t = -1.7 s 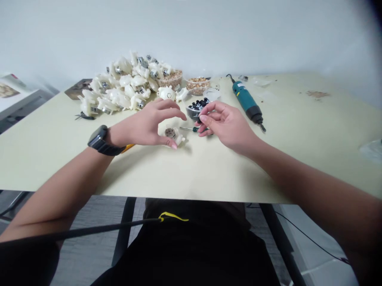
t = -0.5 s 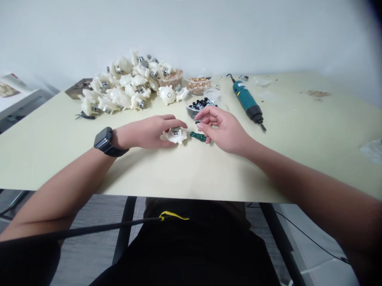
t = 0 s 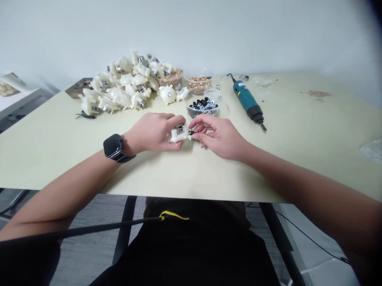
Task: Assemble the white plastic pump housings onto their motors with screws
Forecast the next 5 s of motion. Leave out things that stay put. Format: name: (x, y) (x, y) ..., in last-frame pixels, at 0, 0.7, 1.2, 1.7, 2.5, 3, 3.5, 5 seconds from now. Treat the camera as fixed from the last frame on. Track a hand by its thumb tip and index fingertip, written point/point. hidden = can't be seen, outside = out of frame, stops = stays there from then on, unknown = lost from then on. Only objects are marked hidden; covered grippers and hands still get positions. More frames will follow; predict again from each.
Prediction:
white pump housing with motor: (178, 133) (179, 130) (186, 129) (187, 131) (202, 123) (199, 125) stops
small black clamp with screw: (192, 132) (195, 130) (199, 128) (197, 127) (189, 118) (185, 119) (185, 119) (182, 118)
left hand: (183, 143)/(182, 128) (187, 138)/(184, 126) (195, 139)/(195, 117) (196, 133)/(196, 126) (194, 130)/(187, 119) (191, 129)/(186, 117) stops
right hand: (192, 136)/(190, 131) (194, 136)/(192, 131) (202, 129)/(194, 130) (195, 132)/(196, 127) (194, 128)/(191, 116) (192, 129)/(187, 116) (192, 130)/(187, 118) (191, 129)/(183, 116)

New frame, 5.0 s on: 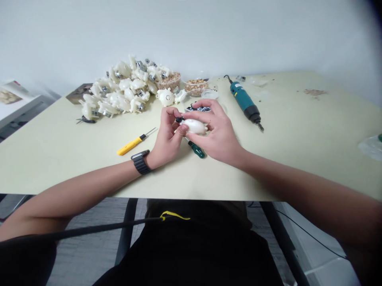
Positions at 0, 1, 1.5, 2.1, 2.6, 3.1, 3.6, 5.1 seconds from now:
white pump housing with motor: (194, 126) (187, 122) (166, 111) (169, 135) (171, 139) (171, 139) (170, 141) (168, 146)
small black clamp with screw: (180, 120) (173, 114) (156, 97) (165, 119) (167, 121) (167, 122) (166, 123) (166, 126)
green-handled screwdriver: (195, 148) (195, 148) (201, 127) (202, 120) (198, 124) (197, 125) (196, 128) (197, 133)
left hand: (187, 129)/(182, 119) (177, 123)/(172, 113) (163, 103)/(158, 97) (166, 124)/(166, 119) (168, 126)/(170, 122) (167, 126)/(169, 122) (167, 127)/(169, 124) (166, 132)/(168, 128)
right hand: (189, 131)/(181, 118) (187, 136)/(185, 114) (201, 130)/(206, 136) (202, 123)/(196, 123) (197, 128)/(192, 127) (195, 130)/(191, 130) (195, 131)/(192, 132) (192, 138)/(193, 135)

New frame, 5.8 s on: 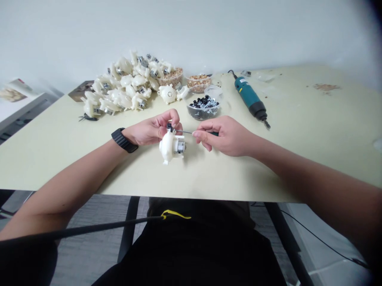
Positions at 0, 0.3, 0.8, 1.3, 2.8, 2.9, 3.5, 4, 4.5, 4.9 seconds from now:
white pump housing with motor: (171, 146) (172, 148) (173, 150) (172, 148) (171, 142) (171, 142) (175, 135) (187, 123) (183, 127) (180, 128)
small black clamp with screw: (169, 126) (171, 129) (172, 130) (171, 128) (169, 122) (169, 123) (170, 115) (182, 106) (182, 113) (180, 113)
green-handled screwdriver: (202, 133) (201, 135) (202, 136) (202, 133) (201, 129) (201, 131) (202, 125) (209, 116) (207, 119) (208, 121)
left hand: (168, 134)/(171, 128) (173, 138)/(173, 130) (173, 141)/(173, 131) (171, 137)/(172, 130) (170, 129)/(169, 124) (171, 129)/(169, 124) (171, 123)/(173, 117) unknown
right hand: (190, 136)/(201, 144) (189, 144)/(201, 136) (190, 145)/(203, 137) (188, 143)/(201, 137) (185, 135)/(200, 137) (186, 134)/(198, 139) (191, 118)/(199, 133) (188, 128)/(195, 122) (192, 122)/(199, 124) (197, 121)/(204, 131)

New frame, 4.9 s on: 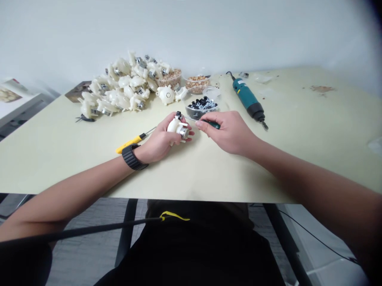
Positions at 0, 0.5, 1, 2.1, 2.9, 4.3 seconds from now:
white pump housing with motor: (178, 130) (178, 130) (179, 132) (183, 134) (182, 136) (184, 139)
small black clamp with screw: (178, 114) (178, 115) (178, 117) (181, 119) (180, 121) (183, 125)
green-handled screwdriver: (207, 122) (204, 124) (204, 124) (207, 126) (198, 129) (198, 134)
left hand: (182, 144)/(184, 124) (184, 143)/(184, 125) (186, 145)/(185, 127) (191, 147)/(188, 130) (186, 148)/(187, 132) (186, 151)/(187, 136)
right hand: (195, 122)/(202, 132) (195, 124)/(200, 134) (195, 126)/(200, 135) (196, 128)/(203, 137) (197, 132)/(202, 136) (194, 135)/(204, 145)

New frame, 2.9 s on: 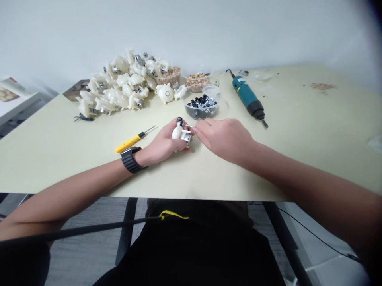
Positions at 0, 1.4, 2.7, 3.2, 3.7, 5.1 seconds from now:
green-handled screwdriver: (198, 128) (198, 133) (200, 124) (199, 124) (199, 127) (204, 133)
left hand: (186, 147)/(187, 131) (185, 150)/(187, 135) (176, 139)/(181, 127) (177, 139)/(181, 125) (180, 143)/(179, 126) (185, 144)/(186, 129)
right hand: (196, 131)/(202, 135) (194, 133)/(204, 144) (195, 127)/(197, 130) (195, 128)/(198, 130) (192, 126)/(196, 134) (192, 130)/(202, 137)

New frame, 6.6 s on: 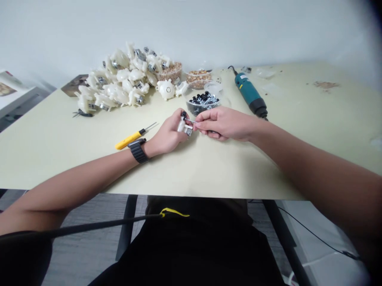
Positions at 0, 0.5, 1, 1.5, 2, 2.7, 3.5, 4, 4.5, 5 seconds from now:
white pump housing with motor: (184, 128) (185, 128) (183, 125) (178, 122) (179, 123) (180, 123) (181, 125) (182, 125) (181, 123) (178, 122)
small black clamp with screw: (184, 114) (183, 114) (182, 112) (177, 108) (177, 108) (178, 109) (180, 111) (181, 111) (181, 109) (178, 108)
green-handled screwdriver: (204, 128) (196, 123) (204, 128) (203, 117) (199, 119) (199, 120) (197, 123) (195, 122) (202, 125) (204, 116)
left hand: (185, 139)/(186, 123) (184, 138)/(185, 123) (184, 137)/(187, 120) (178, 133)/(182, 116) (179, 134)/(182, 116) (180, 136)/(183, 118) (183, 137)/(184, 120) (183, 137)/(184, 122) (181, 135)/(185, 119) (175, 132)/(182, 116)
right hand: (191, 127)/(199, 132) (192, 122)/(199, 133) (191, 125)/(198, 132) (197, 120)/(199, 123) (195, 122)/(195, 124) (192, 120)/(195, 128) (190, 122)/(199, 129) (187, 119)/(197, 131) (189, 123)/(195, 129) (196, 117)/(198, 122)

